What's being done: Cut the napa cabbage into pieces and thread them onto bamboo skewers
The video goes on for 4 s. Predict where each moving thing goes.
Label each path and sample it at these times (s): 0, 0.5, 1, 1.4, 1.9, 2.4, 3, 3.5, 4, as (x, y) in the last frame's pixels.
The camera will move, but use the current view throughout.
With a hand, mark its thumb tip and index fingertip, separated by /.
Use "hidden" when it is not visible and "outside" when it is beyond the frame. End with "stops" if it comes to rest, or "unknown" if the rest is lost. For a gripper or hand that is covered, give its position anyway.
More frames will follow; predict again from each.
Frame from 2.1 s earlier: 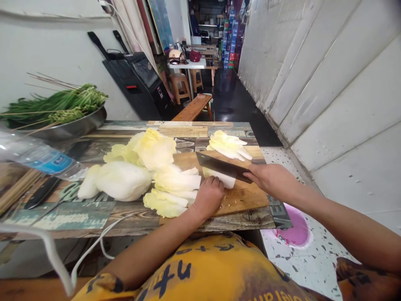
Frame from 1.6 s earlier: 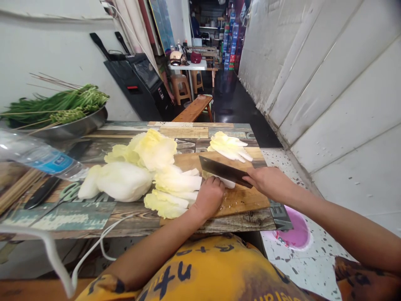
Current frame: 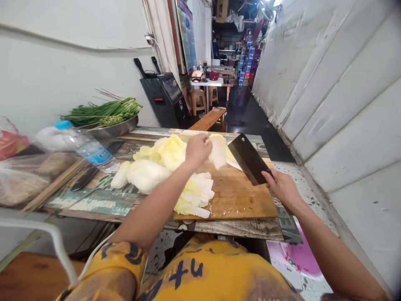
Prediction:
black cleaver: (249, 159) (243, 172) (236, 174) (232, 171) (234, 163) (235, 166) (245, 162) (237, 176) (234, 180)
napa cabbage leaf: (217, 150) (231, 179) (230, 180) (230, 180) (195, 181) hidden hidden hidden hidden
napa cabbage leaf: hidden hidden hidden hidden hidden (176, 155) (232, 179) (229, 186) (229, 189)
left hand: (208, 141)/(210, 140) (226, 185)/(228, 186) (230, 191)/(230, 190) (230, 190)/(230, 190) (195, 194)/(197, 191) (176, 169)/(183, 164) (234, 182)/(233, 182) (230, 196)/(229, 195) (230, 196)/(229, 197)
right hand: (263, 172)/(266, 179) (262, 185)/(268, 190) (255, 183)/(259, 185) (250, 180)/(253, 180) (249, 172)/(256, 174) (250, 178)/(253, 175) (261, 174)/(265, 178) (258, 186)/(264, 190) (255, 190)/(262, 194)

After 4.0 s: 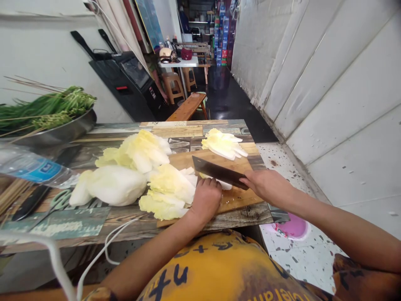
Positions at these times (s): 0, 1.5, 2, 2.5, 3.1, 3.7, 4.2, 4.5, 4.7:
black cleaver: (219, 172) (225, 156) (227, 154) (235, 153) (225, 168) (225, 168) (227, 170) stops
napa cabbage leaf: hidden (146, 140) (150, 131) (221, 179) stops
left hand: (217, 189)/(217, 189) (152, 152)/(165, 147) (150, 130)/(153, 133) (221, 176)/(223, 177) (222, 189)/(222, 185) (219, 186)/(219, 184) stops
right hand: (241, 179)/(249, 182) (241, 166)/(247, 165) (244, 165)/(248, 167) (253, 166)/(258, 171) (248, 173)/(257, 173) stops

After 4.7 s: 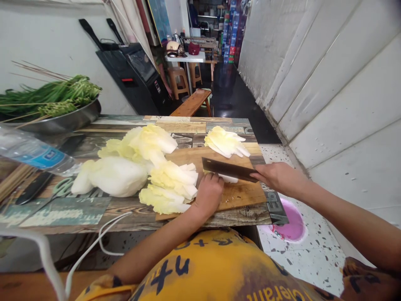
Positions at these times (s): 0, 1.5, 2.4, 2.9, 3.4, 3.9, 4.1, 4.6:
black cleaver: (229, 170) (227, 159) (243, 152) (245, 151) (234, 161) (247, 148) (244, 149) (226, 164)
napa cabbage leaf: hidden hidden (207, 146) (217, 173) (217, 173) (217, 173) (218, 170) (221, 174)
napa cabbage leaf: hidden hidden (192, 163) (201, 181) (194, 137) (169, 151) (173, 153) (173, 153)
left hand: (219, 184)/(220, 183) (158, 136)/(168, 131) (204, 138)/(209, 139) (195, 175)/(210, 177) (185, 137)/(188, 138) (191, 159)/(192, 162) (226, 178)/(224, 175) (222, 183)/(222, 181)
right hand: (251, 175)/(260, 176) (244, 167)/(250, 169) (256, 164)/(260, 173) (264, 167)/(270, 177) (254, 171)/(259, 179) (267, 163)/(273, 176) (264, 165)/(270, 175) (250, 173)/(256, 177)

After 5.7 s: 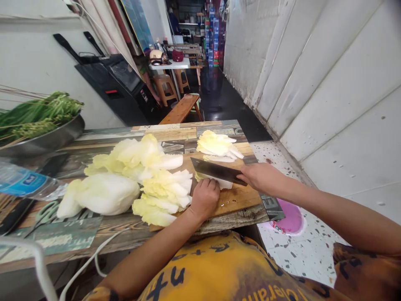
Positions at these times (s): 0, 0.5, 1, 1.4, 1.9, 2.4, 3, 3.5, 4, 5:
black cleaver: (218, 171) (212, 149) (219, 156) (226, 171) (233, 139) (223, 157) (219, 171) (218, 164) (219, 155) (226, 154)
napa cabbage leaf: (166, 161) (166, 161) (166, 161) (169, 158) (173, 154) (212, 175) (212, 178) (211, 176) (176, 174) hidden
left hand: (215, 187)/(216, 186) (211, 178)/(213, 179) (157, 178)/(169, 174) (179, 164)/(176, 159) (178, 151)/(175, 151) (218, 191)/(218, 189) (220, 190)/(220, 189) (219, 187)/(219, 187) (174, 177)/(178, 174) (150, 141)/(142, 137)
right hand: (238, 176)/(245, 176) (229, 154)/(235, 153) (236, 164)/(244, 167) (245, 171)/(253, 172) (249, 149)/(254, 158) (246, 168)/(252, 172) (237, 176)/(245, 177) (234, 167)/(239, 166) (236, 166)/(244, 167) (241, 167)/(248, 174)

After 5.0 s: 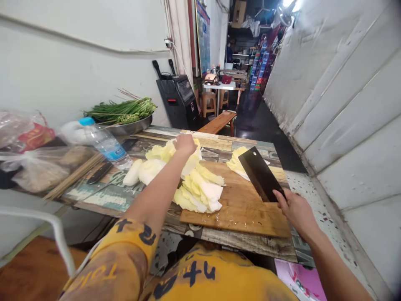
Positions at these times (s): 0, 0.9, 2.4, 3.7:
black cleaver: (260, 174) (274, 178) (276, 184) (257, 202)
napa cabbage leaf: (193, 153) hidden (252, 208) (247, 208)
right hand: (274, 192)/(280, 202) (290, 199)/(297, 211) (301, 209)/(308, 221) (282, 221)/(294, 227)

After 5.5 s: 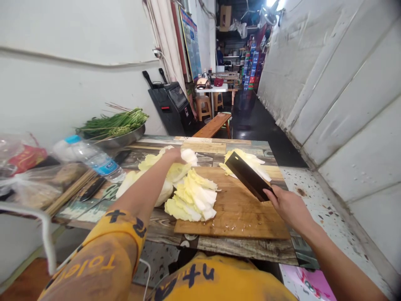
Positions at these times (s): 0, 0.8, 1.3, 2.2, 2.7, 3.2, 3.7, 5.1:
black cleaver: (248, 176) (255, 173) (259, 175) (266, 201) (259, 206) (256, 206) (253, 205) (273, 180)
bunch of napa cabbage leaves: hidden (205, 166) (212, 177) (205, 173) (205, 173) (205, 173) (205, 173) (199, 173)
right hand: (265, 191)/(271, 196) (270, 190)/(274, 198) (274, 192)/(279, 203) (297, 220)/(311, 231) (286, 220)/(300, 229) (285, 222)/(298, 229) (278, 220)/(289, 225) (294, 198)/(307, 212)

